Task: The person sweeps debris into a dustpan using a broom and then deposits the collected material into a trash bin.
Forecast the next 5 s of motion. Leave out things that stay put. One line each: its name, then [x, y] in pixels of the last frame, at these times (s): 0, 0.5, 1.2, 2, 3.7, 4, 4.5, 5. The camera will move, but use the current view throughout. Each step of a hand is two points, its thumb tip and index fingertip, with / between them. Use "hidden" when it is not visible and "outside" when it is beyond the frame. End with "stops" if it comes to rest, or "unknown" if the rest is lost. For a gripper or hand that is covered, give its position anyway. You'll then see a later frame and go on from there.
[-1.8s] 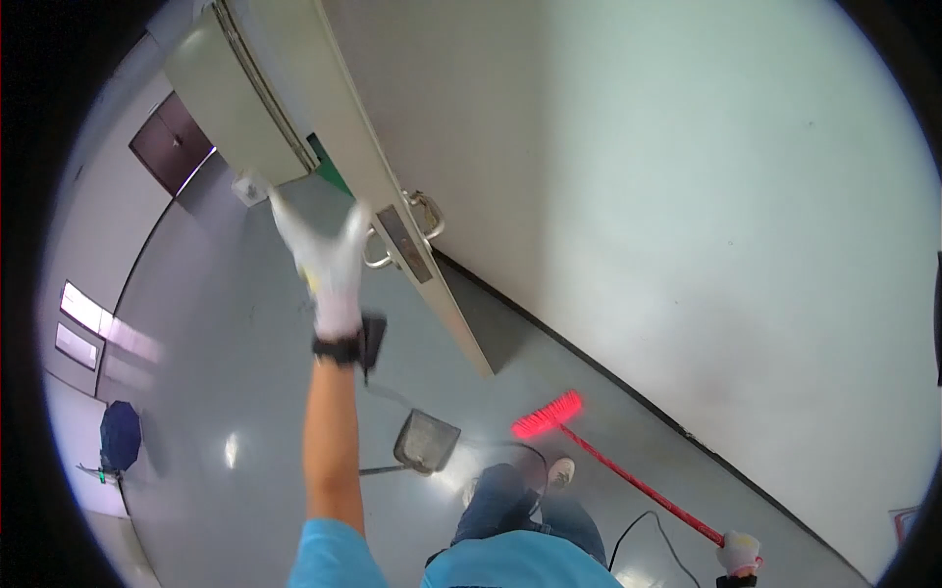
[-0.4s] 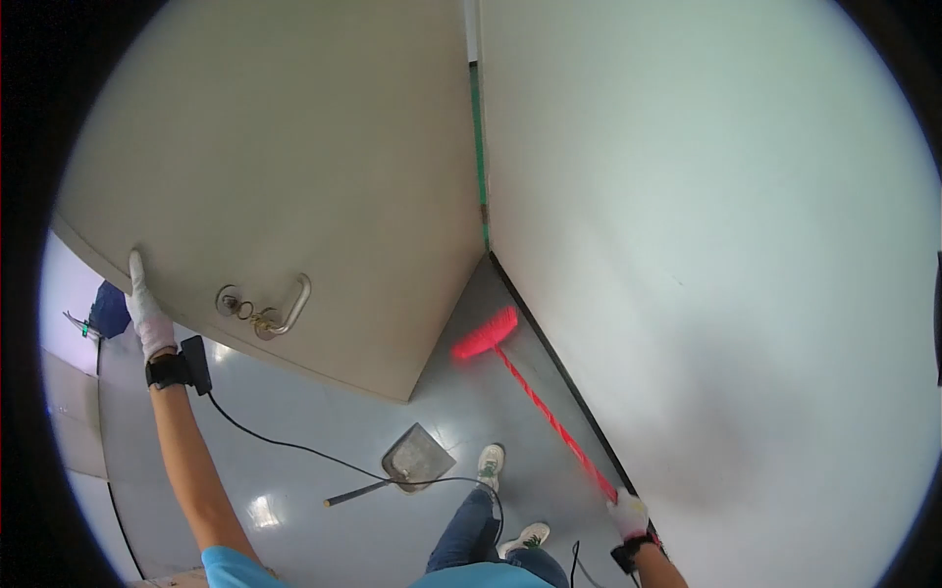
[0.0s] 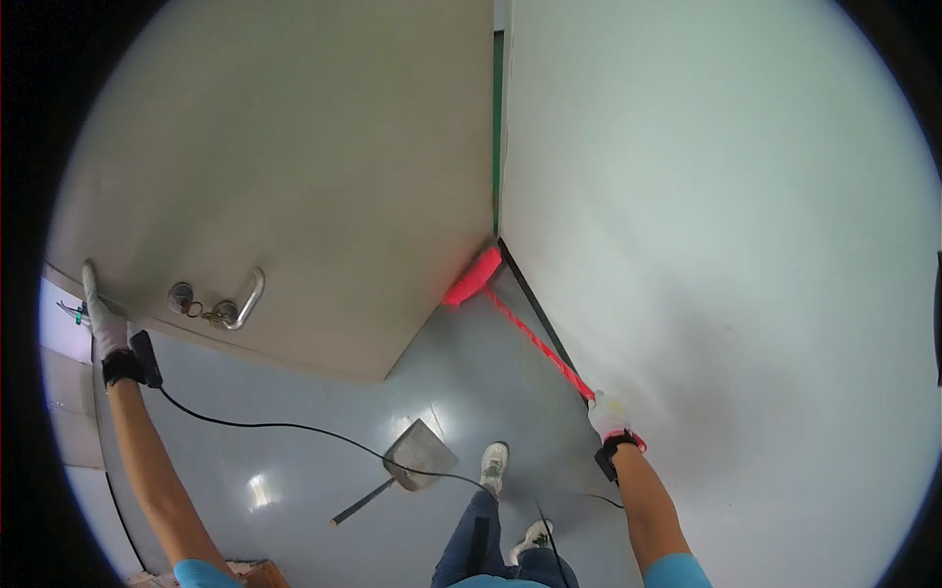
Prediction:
red broom: [527, 331] [576, 485] [608, 504] outside outside outside [634, 586] [639, 576]
beige door with metal handle: [294, 184] [302, 199] [340, 207] [627, 345] [647, 406] [628, 405] stops
left hand: [87, 269]/[104, 257] [93, 273]/[102, 264] [98, 259]/[105, 250] [681, 419]/[405, 172] [666, 420]/[728, 369] [294, 506]/[288, 476] [308, 503]/[303, 497] [355, 550]/[358, 558]
right hand: [592, 406]/[599, 405] outside outside outside outside outside outside outside

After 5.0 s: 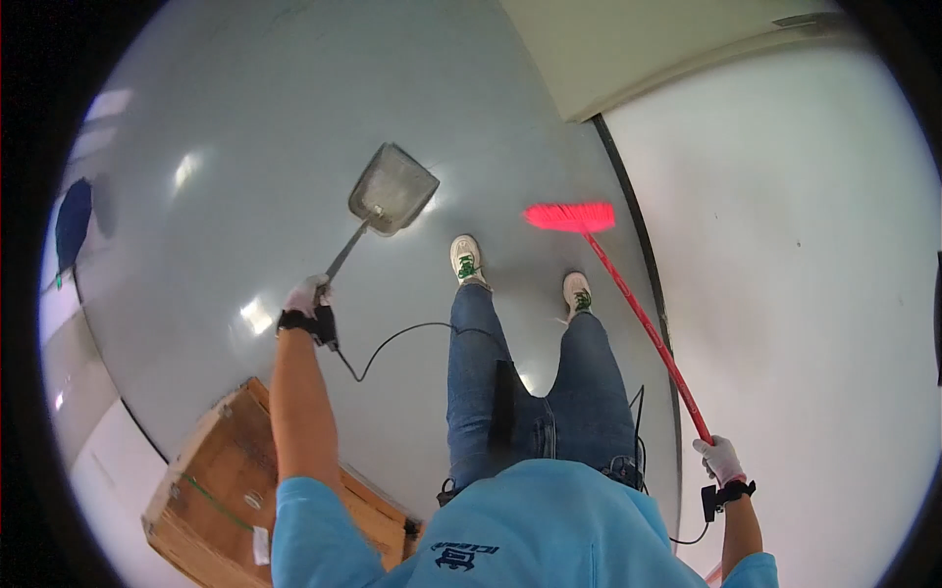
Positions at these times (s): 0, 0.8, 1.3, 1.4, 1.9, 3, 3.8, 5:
red broom: [640, 313] [610, 319] [630, 317] [637, 325] [636, 360] [642, 414] [633, 464] [648, 495]
grey long-handled dustpan: [390, 193] [411, 360] [457, 404] [465, 412] [496, 436] [491, 439] [501, 437] [519, 473]
left hand: [324, 274]/[327, 283] [452, 492]/[461, 500] [491, 516]/[495, 521] [501, 524]/[505, 528] [535, 531]/[539, 534] [519, 520]/[523, 523] [512, 525]/[515, 527] [543, 546]/[545, 548]
right hand: [698, 444]/[701, 451] [674, 394]/[681, 387] [672, 379]/[676, 374] [669, 382]/[673, 378] [662, 415]/[663, 419] [658, 460]/[662, 448] [637, 496]/[640, 487] [649, 520]/[653, 512]

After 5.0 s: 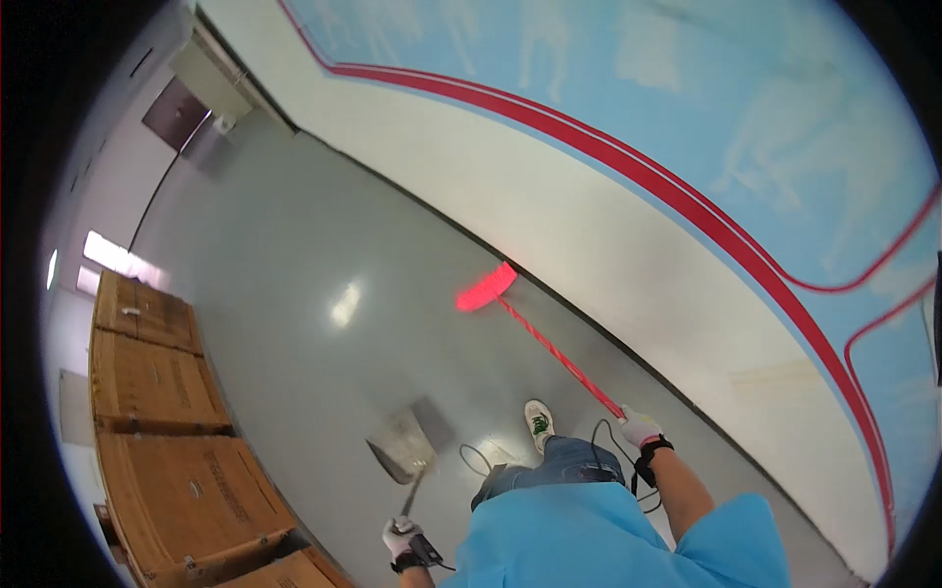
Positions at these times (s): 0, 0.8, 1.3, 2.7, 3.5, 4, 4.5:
red broom: [549, 345] [572, 378] [625, 412] [661, 502] [743, 504] [742, 486] [782, 506]
grey long-handled dustpan: [403, 450] [419, 451] hidden [484, 524] [598, 574] outside outside
left hand: [391, 518]/[395, 522] [389, 500]/[395, 505] [455, 448]/[456, 459] [451, 554]/[453, 556] outside outside outside
right hand: [621, 420]/[625, 406] [624, 449]/[627, 442] [649, 479]/[651, 476] [678, 565]/[678, 563] [775, 549]/[774, 546] [774, 503]/[771, 503] [815, 530]/[813, 525]

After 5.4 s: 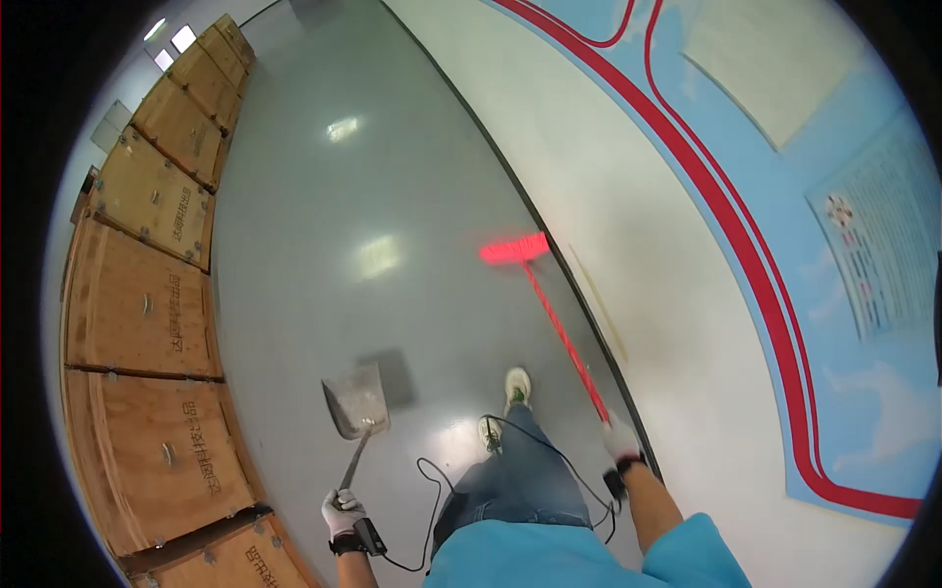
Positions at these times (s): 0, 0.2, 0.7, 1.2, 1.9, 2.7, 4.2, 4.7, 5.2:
red broom: [559, 328] [601, 408] [619, 516] [591, 497] [613, 570] outside outside outside outside
grey long-handled dustpan: [356, 406] [369, 416] [413, 510] [418, 564] outside outside outside outside outside
left hand: [337, 484]/[339, 489] [356, 500]/[359, 507] [395, 570]/[397, 577] outside outside outside outside outside outside
right hand: [607, 411]/[609, 402] [645, 522]/[651, 511] outside [618, 570]/[622, 560] outside outside outside outside outside

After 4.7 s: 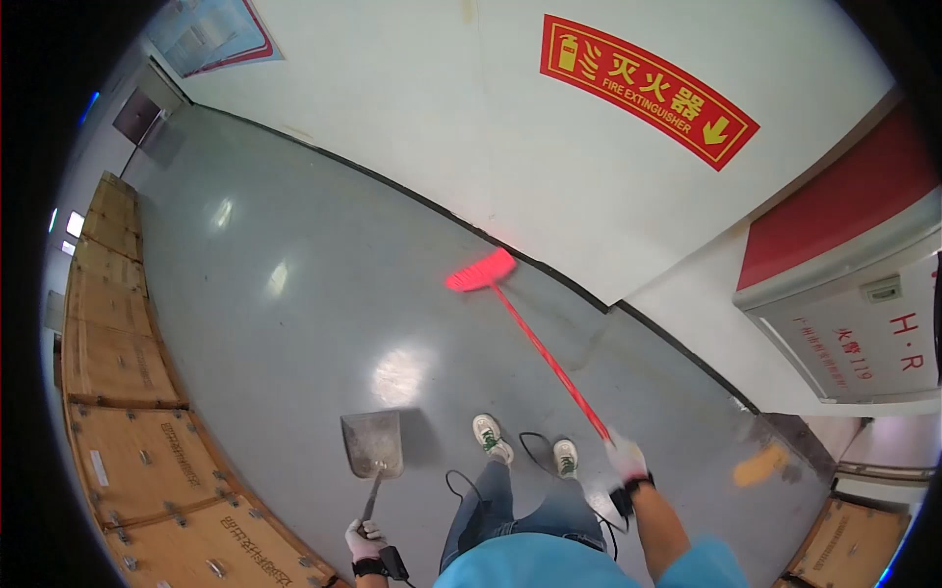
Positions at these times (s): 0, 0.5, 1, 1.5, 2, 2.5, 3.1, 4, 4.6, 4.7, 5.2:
red broom: [542, 350] [607, 407] [520, 360] [650, 434] [584, 345] [709, 460] [708, 481] [709, 501] [756, 523] [751, 511] [732, 432]
grey long-handled dustpan: [374, 447] [416, 477] [446, 484] [437, 447] [453, 425] [513, 489] [536, 548] [578, 557] [622, 542] [627, 532] [612, 493]
left hand: [357, 515]/[361, 521] [413, 550]/[419, 556] [438, 559]/[443, 564] [425, 515]/[430, 520] [444, 524]/[451, 531] [521, 561]/[529, 566] outside outside outside outside [602, 543]/[607, 545]
right hand: [609, 441]/[611, 430] [697, 511]/[698, 496] [615, 419]/[611, 404] [748, 539]/[749, 528] [655, 423]/[653, 410] [761, 537]/[762, 525] [750, 546]/[749, 535] [746, 536]/[744, 527] [780, 585]/[783, 575] [774, 573]/[776, 562] [755, 478]/[754, 470]

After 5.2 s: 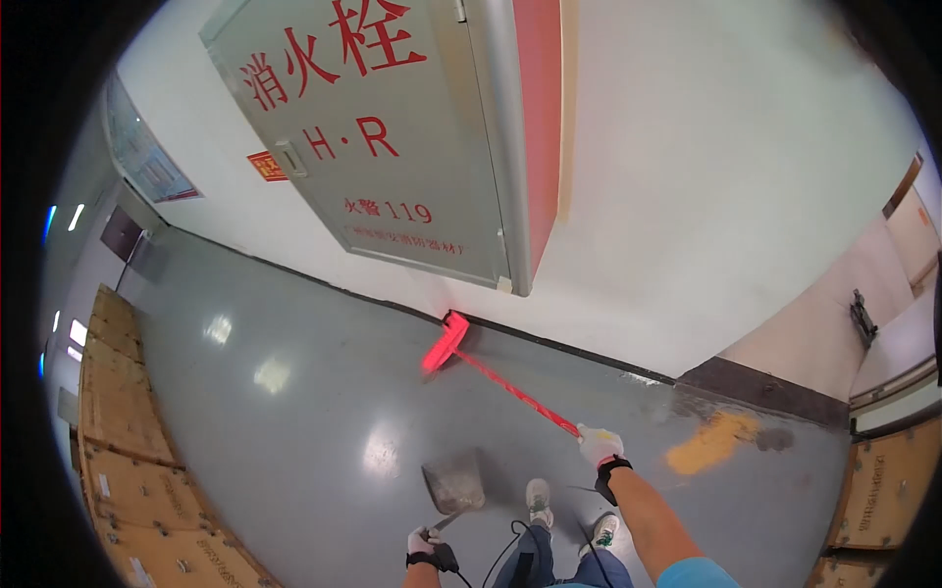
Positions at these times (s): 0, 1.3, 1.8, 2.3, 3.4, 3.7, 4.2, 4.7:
red broom: [508, 387] [513, 372] [541, 409] [643, 480] [659, 480] [679, 486] [671, 482] [691, 502]
left hand: [420, 527]/[425, 530] [413, 473]/[427, 475] [445, 491]/[456, 491] [444, 549]/[450, 552] [440, 558]/[445, 561] [437, 559]/[442, 561] [433, 569]/[439, 573] [443, 561]/[449, 564]
right hand: [582, 441]/[583, 432] [661, 522]/[654, 505] [642, 500]/[640, 498] [695, 556]/[697, 540] [693, 554]/[694, 543] [703, 561]/[703, 553] [701, 556]/[702, 546] [705, 587]/[707, 578]

